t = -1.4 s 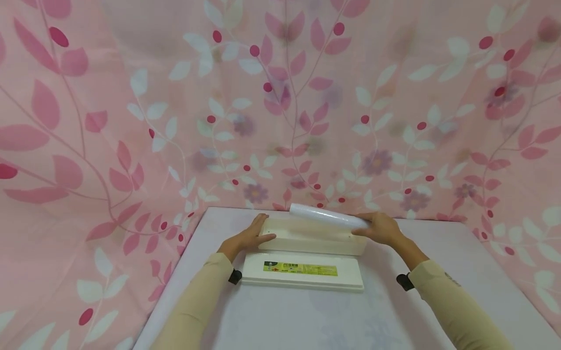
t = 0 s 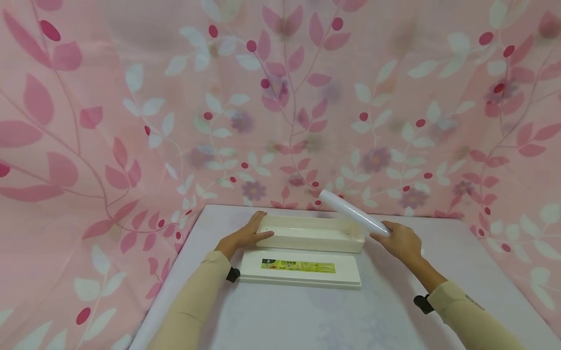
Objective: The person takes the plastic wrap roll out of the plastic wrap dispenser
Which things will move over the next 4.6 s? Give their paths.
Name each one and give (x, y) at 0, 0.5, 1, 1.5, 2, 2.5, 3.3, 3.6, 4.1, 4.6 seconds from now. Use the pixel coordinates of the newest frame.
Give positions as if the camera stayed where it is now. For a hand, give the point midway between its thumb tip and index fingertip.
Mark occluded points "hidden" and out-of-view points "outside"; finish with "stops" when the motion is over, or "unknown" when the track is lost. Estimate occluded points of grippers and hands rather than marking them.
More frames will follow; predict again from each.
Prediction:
white plastic wrap roll: (364, 219) (376, 222) (384, 227) (382, 233) (381, 239) stops
right hand: (376, 231) (386, 236) (395, 242) (395, 250) (396, 257) stops

